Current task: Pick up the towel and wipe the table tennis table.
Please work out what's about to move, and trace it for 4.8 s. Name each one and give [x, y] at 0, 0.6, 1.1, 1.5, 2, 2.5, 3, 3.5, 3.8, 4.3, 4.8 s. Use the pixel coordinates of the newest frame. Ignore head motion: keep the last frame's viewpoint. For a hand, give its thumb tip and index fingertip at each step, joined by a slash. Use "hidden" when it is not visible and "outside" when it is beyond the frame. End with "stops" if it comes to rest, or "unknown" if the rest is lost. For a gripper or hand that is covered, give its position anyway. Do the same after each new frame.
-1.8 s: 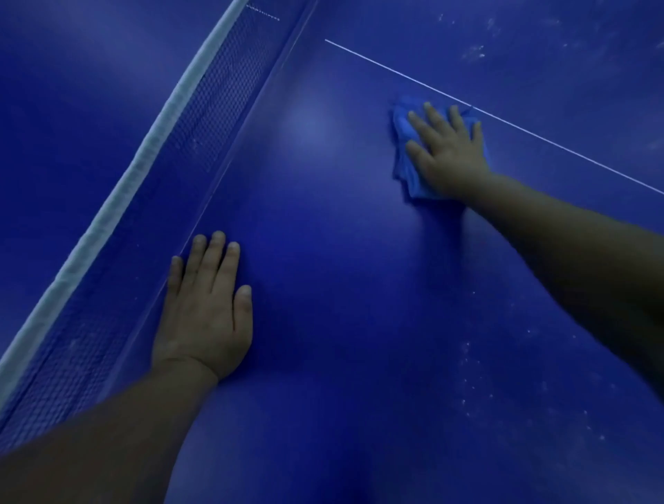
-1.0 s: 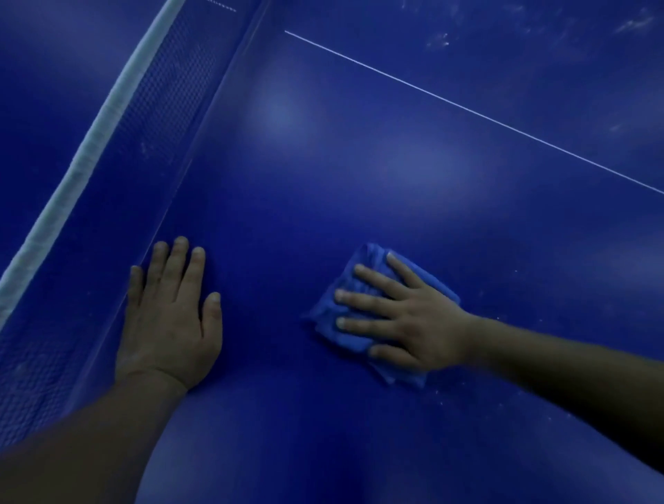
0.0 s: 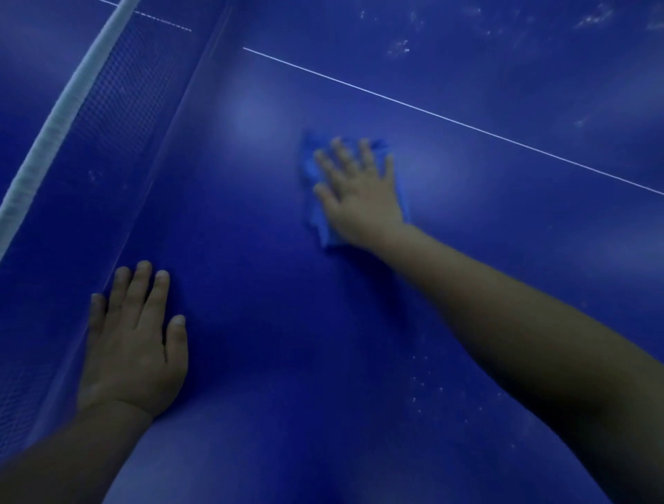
blue towel: [353, 189] [405, 287] [383, 294] [435, 252] [489, 287] [433, 314] [394, 340] [415, 427] outside [372, 488] [405, 484]
left hand: [175, 313]/[155, 273] [176, 313]/[153, 273] [175, 315]/[154, 269] [159, 326]/[148, 280] outside/[148, 473] outside/[145, 472] outside/[146, 471] outside/[146, 469] outside/[149, 469] stops
right hand: [322, 183]/[324, 150] [374, 292]/[366, 254] [349, 294]/[347, 256] [405, 238]/[420, 204] [462, 275]/[475, 240] [399, 310]/[401, 268] [361, 345]/[350, 301] [375, 425]/[374, 374] outside/[373, 467] [327, 478]/[347, 420] [373, 467]/[404, 425]

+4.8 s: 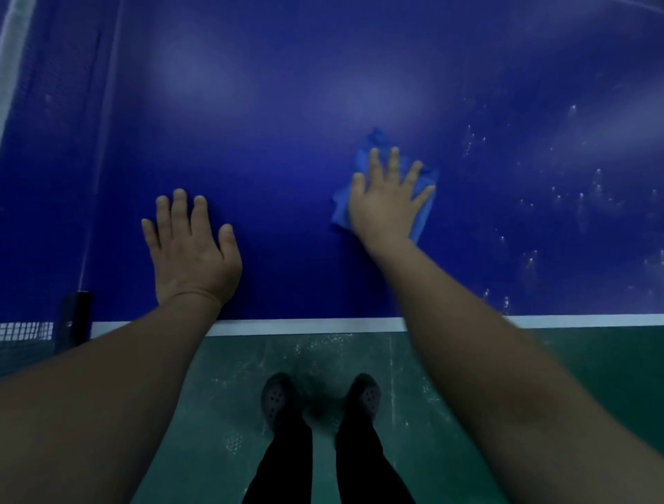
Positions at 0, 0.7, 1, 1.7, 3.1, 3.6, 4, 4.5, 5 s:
blue towel: [384, 190] [445, 277] [580, 273] [496, 255] [483, 270] [500, 271] [484, 243] [466, 140] [457, 27]
left hand: [222, 227]/[193, 198] [385, 287]/[368, 245] [384, 284]/[363, 244] [376, 284]/[354, 246] [376, 285]/[352, 251] [379, 282]/[354, 247] [383, 278]/[354, 246] [382, 118]/[359, 100] [391, 89]/[379, 64]
right hand: [357, 177]/[375, 150] [419, 273]/[420, 241] [567, 252]/[583, 236] [470, 244]/[478, 217] [455, 275]/[448, 244] [471, 267]/[470, 235] [459, 249]/[448, 218] [441, 143]/[430, 121] [435, 24]/[430, 11]

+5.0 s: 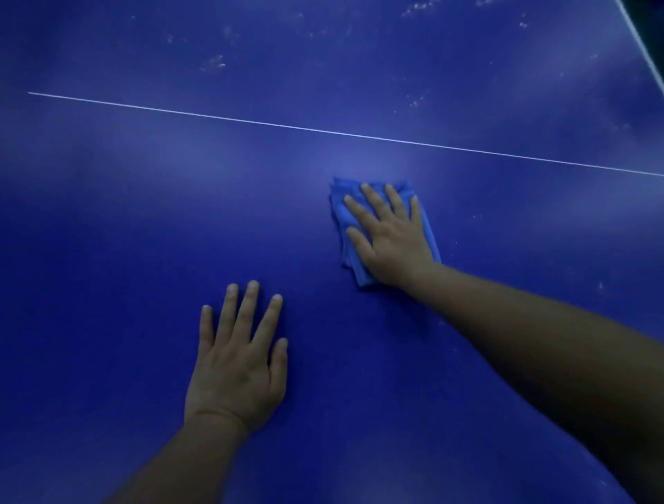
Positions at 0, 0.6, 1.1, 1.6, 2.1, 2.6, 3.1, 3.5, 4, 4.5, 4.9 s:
blue towel: [382, 231] [393, 190] [502, 183] [470, 180] [459, 192] [450, 244] [439, 291] [469, 241] [494, 251] [513, 346] outside
left hand: [279, 340]/[271, 296] [279, 342]/[274, 300] [278, 341]/[273, 300] [279, 340]/[271, 299] [277, 340]/[270, 298] [278, 336]/[271, 295] [276, 335]/[269, 294] [276, 334]/[268, 293] [280, 335]/[269, 293] outside/[291, 439] outside
right hand: [351, 233]/[350, 205] [367, 180]/[378, 154] [487, 167]/[505, 155] [445, 172]/[456, 150] [431, 183]/[439, 157] [423, 252]/[411, 222] [419, 312]/[396, 286] [441, 238]/[437, 208] [461, 244]/[465, 215] [483, 342]/[485, 305] outside

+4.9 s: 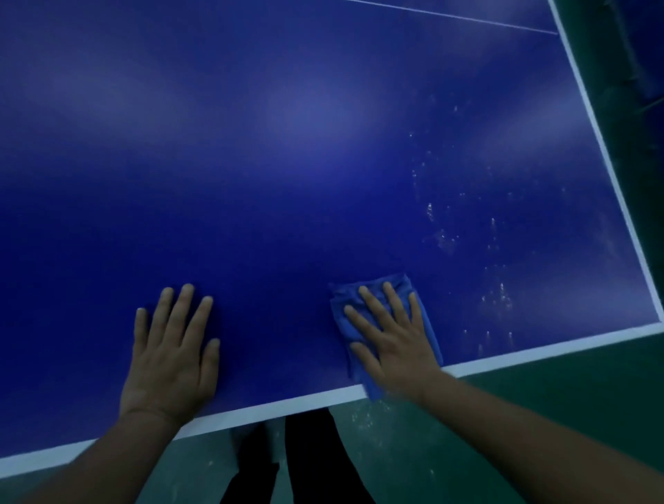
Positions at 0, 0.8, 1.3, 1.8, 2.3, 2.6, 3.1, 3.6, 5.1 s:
blue towel: [384, 330] [417, 332] [436, 329] [466, 307] [482, 327] [511, 312] [510, 324] [472, 237] [438, 254]
left hand: [212, 340]/[201, 302] [210, 338]/[201, 299] [212, 338]/[201, 299] [281, 364]/[262, 323] [366, 360]/[340, 319] [366, 360]/[340, 319] [366, 359]/[339, 319] [362, 359]/[329, 324] [356, 299]/[331, 269]
right hand: [354, 341]/[348, 307] [401, 305]/[428, 290] [417, 310]/[441, 289] [442, 300]/[450, 272] [457, 328]/[451, 296] [494, 296]/[505, 271] [485, 316]/[487, 285] [452, 225]/[460, 201] [411, 257]/[404, 227]

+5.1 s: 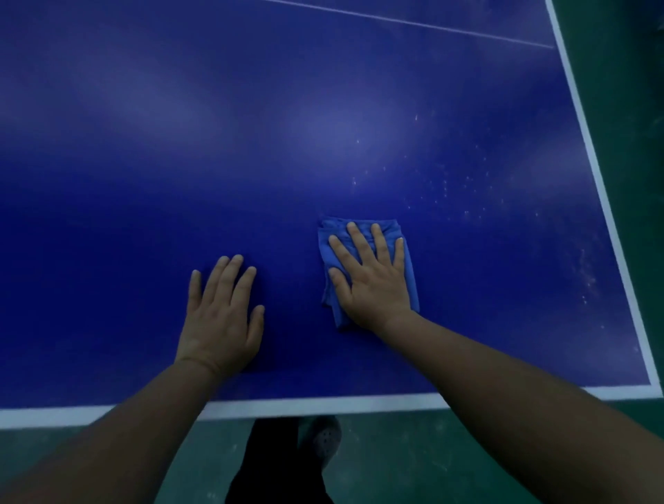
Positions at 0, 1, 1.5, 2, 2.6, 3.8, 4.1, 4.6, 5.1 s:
blue towel: [367, 270] [373, 48] [357, 71] [314, 68] [383, 60] [414, 149] [389, 88] [440, 70] [455, 107]
left hand: [259, 307]/[246, 273] [292, 155]/[274, 128] [291, 156]/[274, 130] [290, 157]/[274, 133] [289, 155]/[274, 131] [291, 150]/[274, 126] [289, 148]/[273, 124] stops
right hand: [334, 270]/[336, 237] [349, 42]/[359, 22] [331, 59]/[341, 41] [286, 59]/[290, 35] [361, 49]/[370, 30] [396, 167]/[379, 154] [364, 89]/[358, 68] [414, 67]/[417, 47] [427, 104]/[429, 82]

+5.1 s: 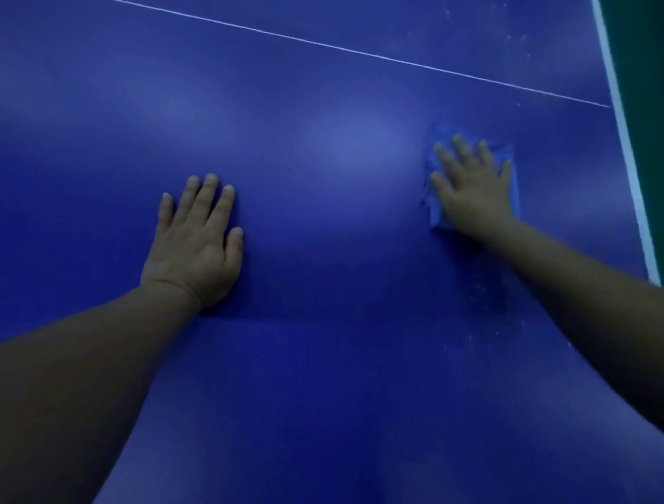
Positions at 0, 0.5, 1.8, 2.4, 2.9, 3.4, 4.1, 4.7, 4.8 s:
blue towel: [470, 182] [466, 239] outside outside outside outside outside outside [589, 494]
left hand: [238, 227]/[223, 186] [225, 357]/[213, 300] outside/[204, 445] outside/[244, 456] outside/[431, 498] outside/[428, 497] outside outside outside
right hand: [432, 177]/[438, 143] [427, 227]/[439, 194] outside outside/[408, 466] [608, 494]/[630, 453] outside/[641, 485] outside/[648, 499] outside/[529, 499] [566, 474]/[561, 440]

